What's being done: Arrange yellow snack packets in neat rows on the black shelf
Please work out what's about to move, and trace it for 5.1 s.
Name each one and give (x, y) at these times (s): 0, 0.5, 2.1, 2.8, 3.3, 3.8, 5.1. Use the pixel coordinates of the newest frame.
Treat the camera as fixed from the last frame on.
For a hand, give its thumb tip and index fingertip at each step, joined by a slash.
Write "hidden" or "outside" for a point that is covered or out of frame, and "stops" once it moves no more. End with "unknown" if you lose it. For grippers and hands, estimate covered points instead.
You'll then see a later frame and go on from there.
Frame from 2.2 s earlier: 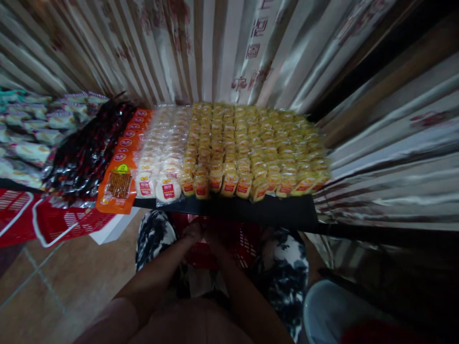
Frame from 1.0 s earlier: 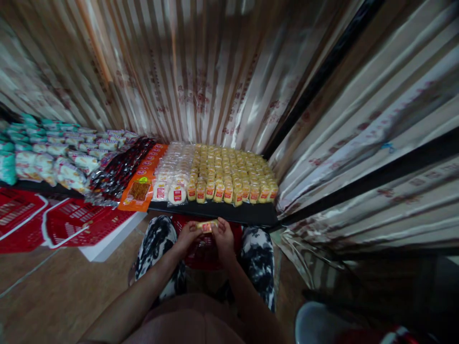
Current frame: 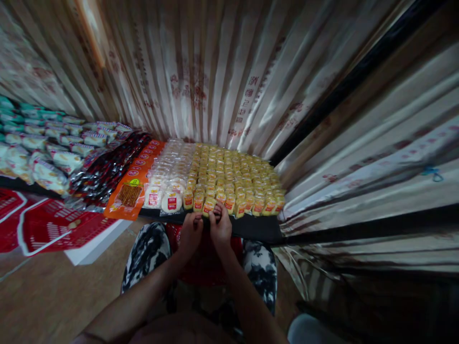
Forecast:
left hand: (199, 220)/(202, 216) (197, 212)/(199, 207) unknown
right hand: (212, 211)/(215, 203) (212, 210)/(213, 208) (196, 246)/(193, 246) unknown

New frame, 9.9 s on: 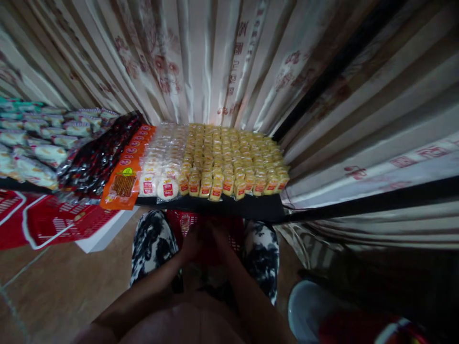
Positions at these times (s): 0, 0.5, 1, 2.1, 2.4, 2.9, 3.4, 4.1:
yellow snack packet with red label: hidden (205, 225) (206, 225) (231, 195) (229, 191) stops
left hand: (204, 234)/(205, 224) (200, 236)/(201, 229) (202, 230)/(202, 225) (223, 206)/(226, 193) (222, 209)/(228, 200) (220, 210)/(226, 199) (225, 211)/(232, 199) (225, 214)/(231, 201)

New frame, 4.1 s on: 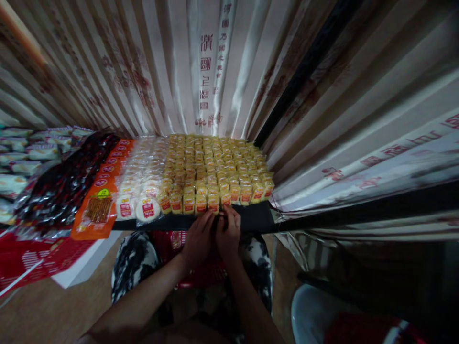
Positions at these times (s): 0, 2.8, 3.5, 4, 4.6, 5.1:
yellow snack packet with red label: hidden (204, 247) (219, 234) (242, 203) (236, 199) (234, 196)
left hand: (210, 230)/(216, 216) (194, 258)/(199, 240) (215, 233)/(214, 224) (228, 230)/(235, 216) (229, 226)/(233, 205) (228, 224)/(234, 203)
right hand: (224, 216)/(223, 206) (213, 251)/(210, 247) (223, 246)/(221, 232) (247, 211)/(247, 204) (243, 207)/(243, 204) (241, 207)/(241, 205)

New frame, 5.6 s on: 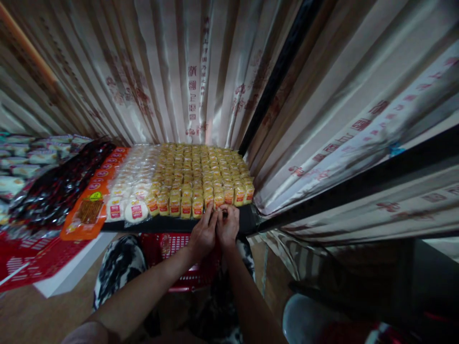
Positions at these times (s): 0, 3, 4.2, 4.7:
yellow snack packet with red label: hidden (186, 245) (189, 242) (207, 231)
right hand: (222, 209)/(220, 208) (186, 250)/(185, 242) (198, 237)/(203, 230) (207, 236)/(216, 221)

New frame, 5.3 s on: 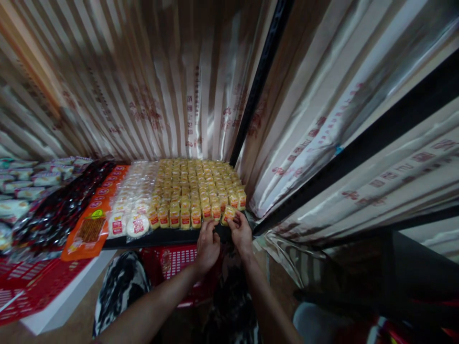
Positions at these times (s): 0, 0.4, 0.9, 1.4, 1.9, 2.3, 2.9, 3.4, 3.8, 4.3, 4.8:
yellow snack packet with red label: (229, 215) (226, 212) (226, 210) (226, 209) (226, 209) (226, 205) hidden hidden hidden hidden hidden
left hand: (215, 236)/(219, 224) (214, 233)/(217, 218) (215, 230)/(218, 214) (217, 231)/(219, 214) (229, 236)/(232, 224) (231, 239)/(236, 228) (231, 237)/(233, 222) (231, 238)/(234, 224) (231, 238)/(235, 225) (230, 238)/(233, 224) (229, 238)/(232, 222)
right hand: (229, 218)/(233, 211) (228, 214)/(230, 207) (229, 213)/(230, 212) (228, 213)/(230, 216) (234, 217)/(231, 217) (230, 202)/(226, 197) (204, 189)/(211, 180) (197, 181)/(202, 174) (195, 178)/(201, 170) (202, 177)/(209, 169) (206, 179)/(213, 171)

